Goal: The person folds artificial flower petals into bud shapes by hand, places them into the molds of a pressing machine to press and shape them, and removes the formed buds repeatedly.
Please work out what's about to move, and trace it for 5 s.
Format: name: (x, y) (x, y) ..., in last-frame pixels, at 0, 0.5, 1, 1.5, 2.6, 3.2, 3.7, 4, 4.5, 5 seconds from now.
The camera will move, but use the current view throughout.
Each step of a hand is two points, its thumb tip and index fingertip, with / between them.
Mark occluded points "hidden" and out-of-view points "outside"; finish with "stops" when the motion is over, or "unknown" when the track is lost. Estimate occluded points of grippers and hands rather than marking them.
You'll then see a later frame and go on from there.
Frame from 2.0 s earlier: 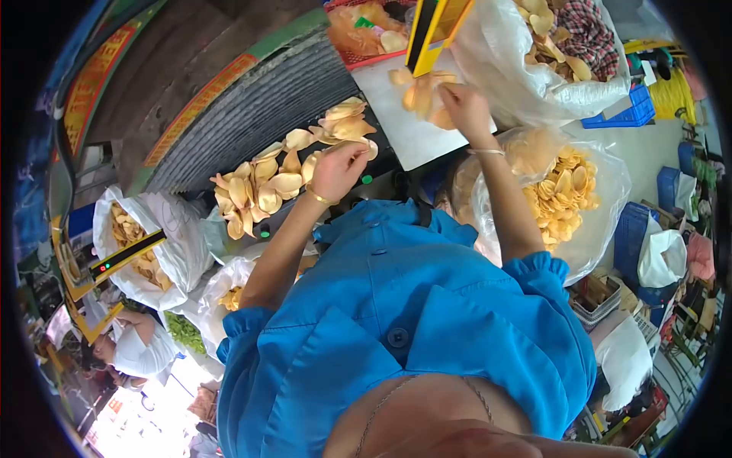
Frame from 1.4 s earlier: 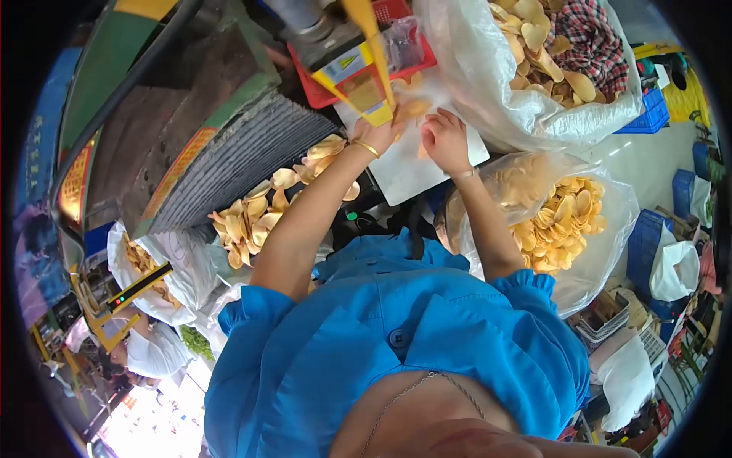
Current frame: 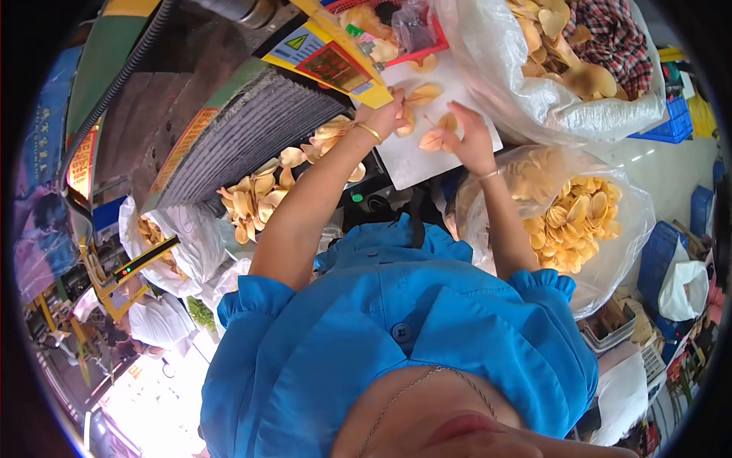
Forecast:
peach artificial flower sprig: (426, 117) (424, 120) (418, 120) (419, 124) (336, 133) stops
yellow-pink fabric petal: hidden hidden hidden hidden (247, 172) (238, 173) (230, 187) (224, 185) (223, 175) (165, 125)
left hand: (402, 120)/(401, 92) (398, 131)/(398, 104) (396, 128)/(397, 105) (391, 123)/(387, 103) (230, 171)/(233, 163) (230, 171)/(234, 166) (214, 174)/(220, 167) (208, 178)/(214, 171) (206, 169)/(207, 171) (159, 154)/(158, 150)
right hand: (445, 122)/(449, 102) (438, 100)/(436, 84) (432, 104)/(427, 86) (432, 110)/(423, 85) (250, 170)/(250, 165) (232, 163)/(235, 162) (216, 165)/(213, 164) (219, 166)/(218, 164) (212, 161)/(213, 159) (160, 111)/(158, 108)

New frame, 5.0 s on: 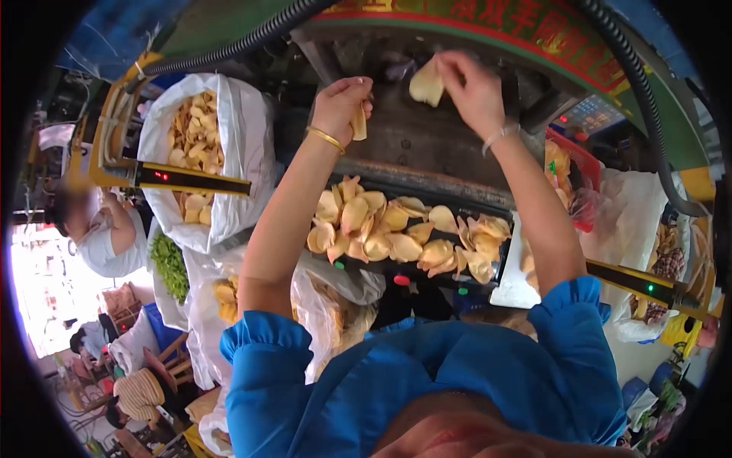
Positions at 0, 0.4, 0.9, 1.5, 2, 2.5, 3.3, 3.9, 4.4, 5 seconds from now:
yellow-pink fabric petal: (427, 84) (421, 38) (422, 42) stops
yellow-pink fabric petal: (359, 121) (376, 106) (381, 97) (384, 99) (387, 102) (386, 77) (395, 66) stops
left hand: (366, 91)/(367, 85) (396, 57)/(395, 64) (411, 57)/(409, 63) (408, 70)/(400, 63) (408, 88)/(413, 90) (402, 67)/(404, 65) (380, 47)/(375, 41) (310, 158)/(309, 153) (314, 221)/(300, 221) (311, 224)/(300, 215)
right hand: (450, 72)/(447, 64) (422, 49)/(425, 44) (426, 58)/(424, 52) (403, 76)/(401, 80) (426, 82)/(416, 76) (422, 56)/(417, 64) (433, 56)/(426, 47) (435, 66)/(430, 62) (320, 195)/(316, 191) (346, 193)/(344, 190)

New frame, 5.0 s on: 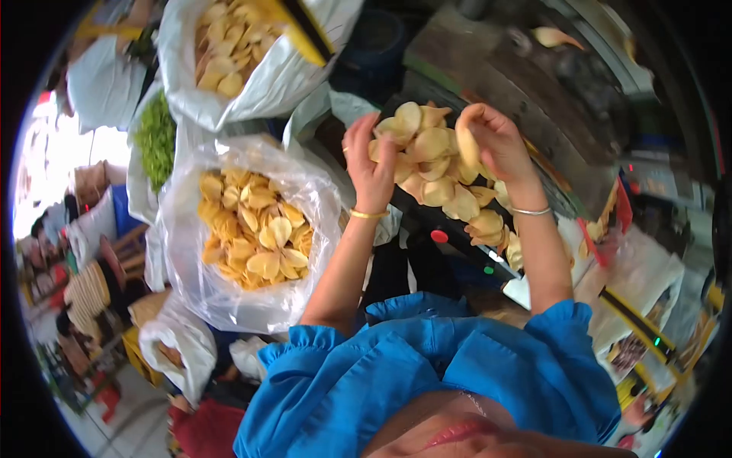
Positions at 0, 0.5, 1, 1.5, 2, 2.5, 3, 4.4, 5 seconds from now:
yellow-pink fabric petal: (467, 142) (549, 174) (589, 199) (566, 66) stops
small bunch of yellow petals: hidden hidden (565, 161) (553, 39) (559, 40) (550, 38) (562, 45) hidden (530, 216)
left hand: (394, 136)/(378, 120) (558, 177)/(554, 175) (554, 138)/(558, 137) (584, 35)/(577, 33) (586, 43)/(582, 44) (580, 38)/(573, 36) (593, 48)/(586, 48) (515, 209)/(514, 205) (557, 204)/(557, 201)
right hand: (465, 122)/(465, 118) (573, 181)/(573, 170) (616, 184)/(616, 175) (588, 53)/(582, 49) (584, 53)/(578, 49) (581, 62)/(581, 60) (590, 60)/(580, 52) (537, 236)/(541, 229) (564, 206)/(565, 197)

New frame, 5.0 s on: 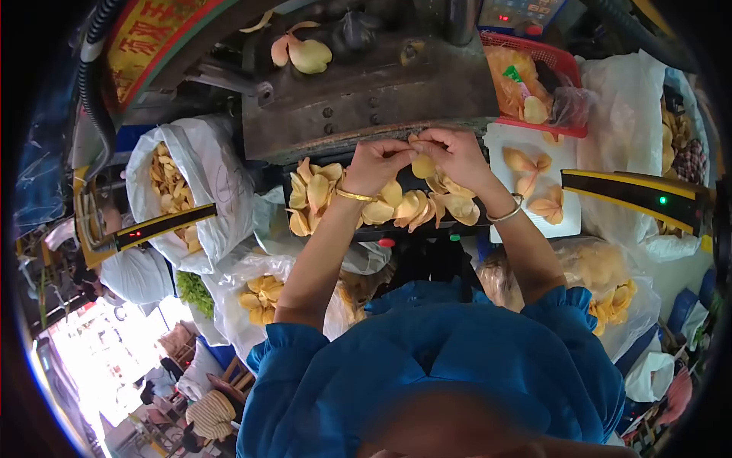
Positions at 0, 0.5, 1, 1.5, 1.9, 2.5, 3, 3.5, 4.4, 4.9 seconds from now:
yellow-pink fabric petal: (423, 164) (405, 72) (382, 17) (386, 21) (367, 14) stops
yellow-pink fabric petal: hidden hidden hidden hidden hidden (374, 117) (403, 95) (354, 52) (349, 32) (354, 29)
small bunch of yellow petals: (391, 190) (372, 131) (346, 55) (352, 37) (349, 57) (343, 158) (343, 134) (333, 89) (341, 65) (345, 63)
left hand: (411, 154)/(413, 149) (356, 108)/(359, 109) (336, 23)/(339, 20) (333, 3)/(331, 2) (337, 30)/(337, 28) (356, 108)/(360, 105) (335, 114)/(340, 110) (346, 48)/(351, 56) (334, 26)/(337, 42) (341, 24)/(340, 41)
right hand: (419, 149)/(415, 140) (405, 48)/(396, 44) (357, 2)/outside (369, 2)/outside (380, 21)/(375, 9) (376, 112)/(372, 100) (413, 71)/(407, 65) (364, 34)/(365, 36) (349, 0)/outside outside/(357, 1)

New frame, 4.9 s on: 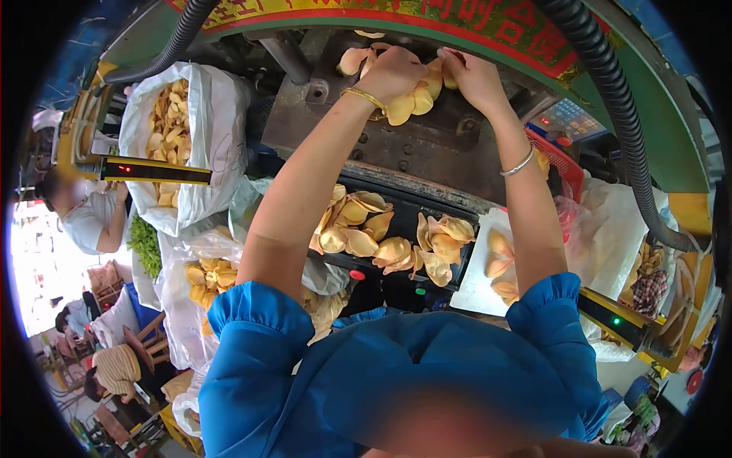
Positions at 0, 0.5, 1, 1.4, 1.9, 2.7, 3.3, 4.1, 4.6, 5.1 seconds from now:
yellow-pink fabric petal: hidden hidden hidden hidden (409, 195) (391, 201) (441, 180) (438, 48) (449, 57) (442, 58)
small bunch of yellow petals: (408, 105) (409, 106) (412, 104) (404, 154) (376, 229) (361, 225) (333, 194) hidden hidden hidden
left hand: (425, 70)/(414, 83) (429, 74)/(411, 77) (435, 73)/(414, 74) (406, 114)/(399, 109) (400, 184)/(405, 188) (385, 188)/(388, 189) (325, 171)/(330, 169) (348, 136)/(351, 137) (418, 73)/(414, 69) (437, 66)/(427, 62)
right hand: (447, 54)/(448, 55) (461, 57)/(446, 62) (443, 52)/(451, 39) (448, 123)/(458, 96) (420, 195)/(424, 183) (397, 185)/(400, 178) (464, 188)/(462, 177) (466, 45)/(465, 40) (448, 61)/(448, 50) (457, 67)/(460, 60)

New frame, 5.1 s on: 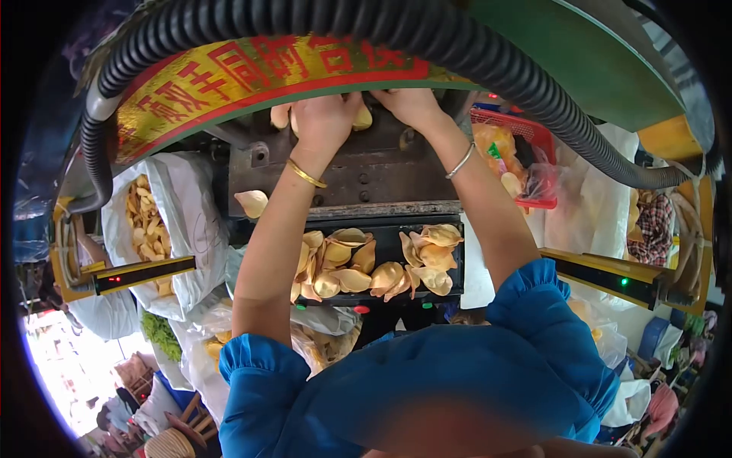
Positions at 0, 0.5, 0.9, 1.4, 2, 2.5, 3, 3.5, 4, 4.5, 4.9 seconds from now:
peach artificial flower sprig: (494, 261) (494, 261) (494, 261) (494, 261) (494, 261) (494, 261) (494, 261) (494, 261) (546, 324) (525, 283) (521, 273)
small bunch of yellow petals: hidden hidden (329, 224) (373, 102) (405, 169) hidden hidden hidden hidden hidden hidden
left hand: (356, 89)/(347, 89) (339, 107)/(339, 103) (330, 157)/(342, 151) (365, 62)/(360, 58) (310, 278)/(311, 276) (312, 306)/(301, 306) (312, 308)/(299, 302) (305, 323)/(299, 321) (512, 336)/(523, 328) (514, 282)/(520, 274) (464, 291)/(472, 279)
right hand: (380, 80)/(380, 72) (365, 81)/(370, 76) (426, 94)/(414, 83) (414, 65)/(408, 49) (442, 226)/(434, 221) (434, 300)/(442, 302) (427, 300)/(433, 304) (479, 319)/(474, 321) (536, 346)/(539, 341) (518, 295)/(528, 284) (524, 294)/(540, 279)

